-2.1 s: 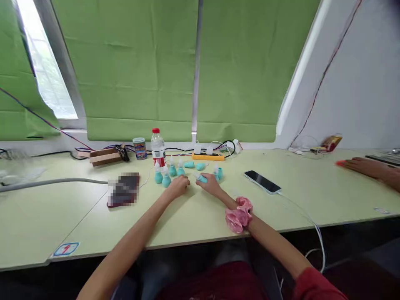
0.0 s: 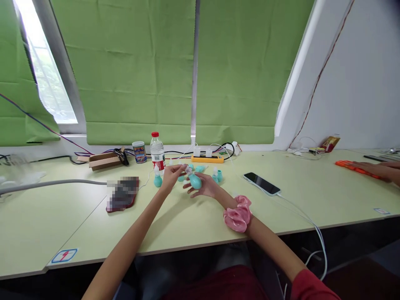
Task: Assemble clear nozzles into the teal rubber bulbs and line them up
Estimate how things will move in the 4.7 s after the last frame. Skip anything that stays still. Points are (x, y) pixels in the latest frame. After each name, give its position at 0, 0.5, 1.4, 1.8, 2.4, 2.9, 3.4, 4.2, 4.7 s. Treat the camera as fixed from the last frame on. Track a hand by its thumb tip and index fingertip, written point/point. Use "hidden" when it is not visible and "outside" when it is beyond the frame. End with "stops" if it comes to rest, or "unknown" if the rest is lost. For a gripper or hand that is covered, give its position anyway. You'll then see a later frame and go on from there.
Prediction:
teal bulb with clear nozzle: (195, 181) (181, 184) (177, 183) stops
clear plastic nozzle: hidden hidden hidden hidden hidden hidden hidden (222, 197) (208, 194)
left hand: (185, 166)/(188, 168) (182, 170)/(181, 173) (182, 174)/(184, 166) (198, 194)/(199, 187) (191, 193)/(197, 188) (192, 184)/(192, 180) (192, 186)/(192, 184) (187, 182)/(192, 178) (171, 168)/(177, 166)
right hand: (195, 174)/(191, 182) (206, 172)/(207, 175) (203, 182)/(203, 184) (206, 178)/(205, 180) (208, 179)/(203, 180) (196, 189)/(190, 183) (200, 176)/(197, 175) (234, 187)/(233, 187) (210, 194)/(210, 192)

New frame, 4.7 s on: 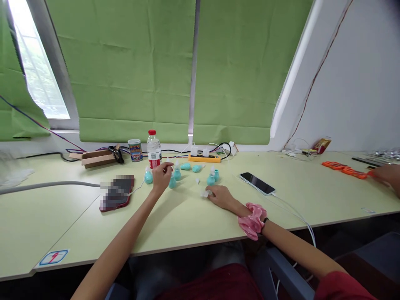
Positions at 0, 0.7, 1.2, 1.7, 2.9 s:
clear plastic nozzle: hidden hidden (188, 193) (190, 196) (177, 190)
clear plastic nozzle: (205, 193) (201, 188) (198, 186) (198, 187) (204, 191)
left hand: (168, 167)/(174, 165) (189, 222)/(191, 217) (187, 187)/(190, 186) (186, 198)/(190, 194) (170, 181)/(167, 179)
right hand: (207, 194)/(207, 191) (198, 190)/(199, 188) (196, 190)/(196, 186) (196, 191)/(195, 187) (207, 194)/(205, 190)

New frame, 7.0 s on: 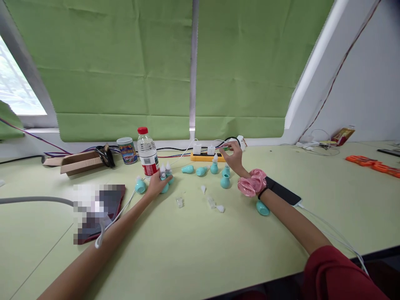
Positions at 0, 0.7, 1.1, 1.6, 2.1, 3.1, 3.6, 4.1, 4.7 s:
teal bulb with clear nozzle: (141, 187) (141, 187) (141, 187) (141, 187) (143, 187) (147, 195) (146, 190) stops
teal rubber bulb: (201, 172) (201, 172) (201, 172) (201, 172) hidden hidden hidden (205, 176) (224, 143)
clear plastic nozzle: (180, 202) (180, 202) (180, 200) (188, 194) stops
left hand: (170, 176)/(167, 176) (171, 181)/(167, 176) (166, 183)/(164, 179) (168, 185)/(165, 182) (149, 185)/(147, 176) (150, 197)/(149, 189) (150, 190)/(146, 175) (152, 185)/(147, 174) (165, 203)/(165, 187)
right hand: (222, 149)/(223, 147) (215, 211)/(208, 198) (181, 208)/(176, 198) (188, 192)/(188, 196) (195, 175)/(193, 175) (186, 169)/(186, 164) unknown

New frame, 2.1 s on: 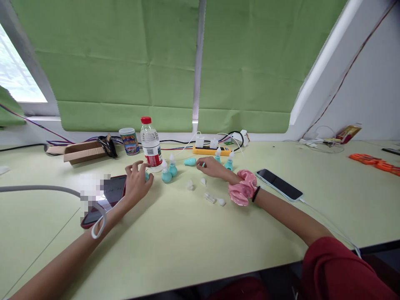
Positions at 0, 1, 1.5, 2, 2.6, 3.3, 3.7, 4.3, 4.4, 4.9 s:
teal bulb with clear nozzle: (146, 177) (150, 184) (149, 179) stops
teal rubber bulb: hidden hidden hidden (208, 168) (229, 134) (209, 173) (210, 176) stops
clear plastic nozzle: (191, 185) (191, 185) (191, 185) (191, 185) (191, 185) (184, 186) (180, 183) (180, 189) (180, 189) (184, 190)
left hand: (152, 175)/(150, 166) (153, 187)/(152, 178) (153, 180)/(149, 165) (154, 175)/(149, 164) (169, 192)/(168, 176) (185, 191)/(189, 177) (181, 187)/(185, 179) (181, 193)/(184, 184) (183, 195)/(186, 184) (188, 191)/(190, 186)
right hand: (198, 167)/(196, 167) (188, 161)/(189, 156) unknown

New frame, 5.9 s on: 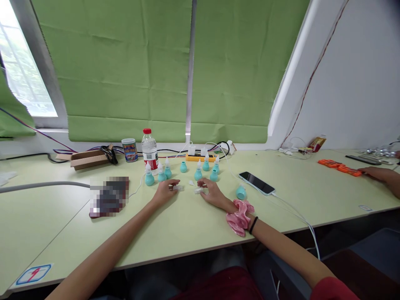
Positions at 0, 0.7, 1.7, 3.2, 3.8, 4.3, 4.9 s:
clear plastic nozzle: (178, 187) (178, 188) (187, 186) (187, 186) hidden hidden hidden
left hand: (177, 189)/(180, 182) (177, 190)/(183, 184) (174, 190)/(181, 185) (175, 188)/(181, 187) (182, 186)/(185, 178) (184, 186)/(190, 178) (183, 184)/(185, 183)
right hand: (202, 192)/(197, 185) (201, 194)/(197, 189) (204, 193)/(204, 192) (225, 292)/(222, 281) (195, 194)/(193, 181) (190, 187)/(187, 181) (189, 187)/(183, 178)

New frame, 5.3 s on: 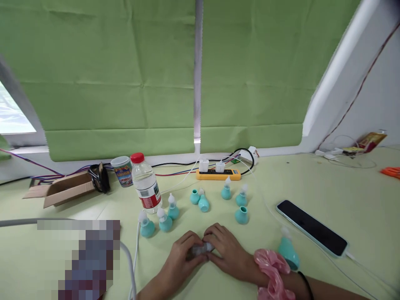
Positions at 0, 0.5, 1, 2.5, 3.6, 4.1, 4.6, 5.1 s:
teal bulb with clear nozzle: (288, 253) (288, 253) (288, 253) (288, 251) (250, 249) (246, 227) hidden hidden
clear plastic nozzle: (198, 250) (203, 241) hidden (206, 246) hidden hidden hidden hidden
small white nozzle tip: hidden (214, 241) hidden (232, 254) (232, 254) (218, 272) hidden hidden
left hand: (204, 254)/(203, 249) (197, 247)/(200, 244) (197, 240)/(201, 236) (200, 248)/(209, 242) (211, 265)/(222, 248) (222, 279)/(232, 266) (213, 264)/(221, 251) (212, 266)/(220, 250)
right hand: (207, 253)/(201, 245) (216, 230)/(212, 233) (213, 265)/(204, 244) (289, 258)/(283, 242) (265, 264)/(242, 249) (234, 260)/(234, 242) (228, 235)/(226, 217) (199, 212)/(200, 202)

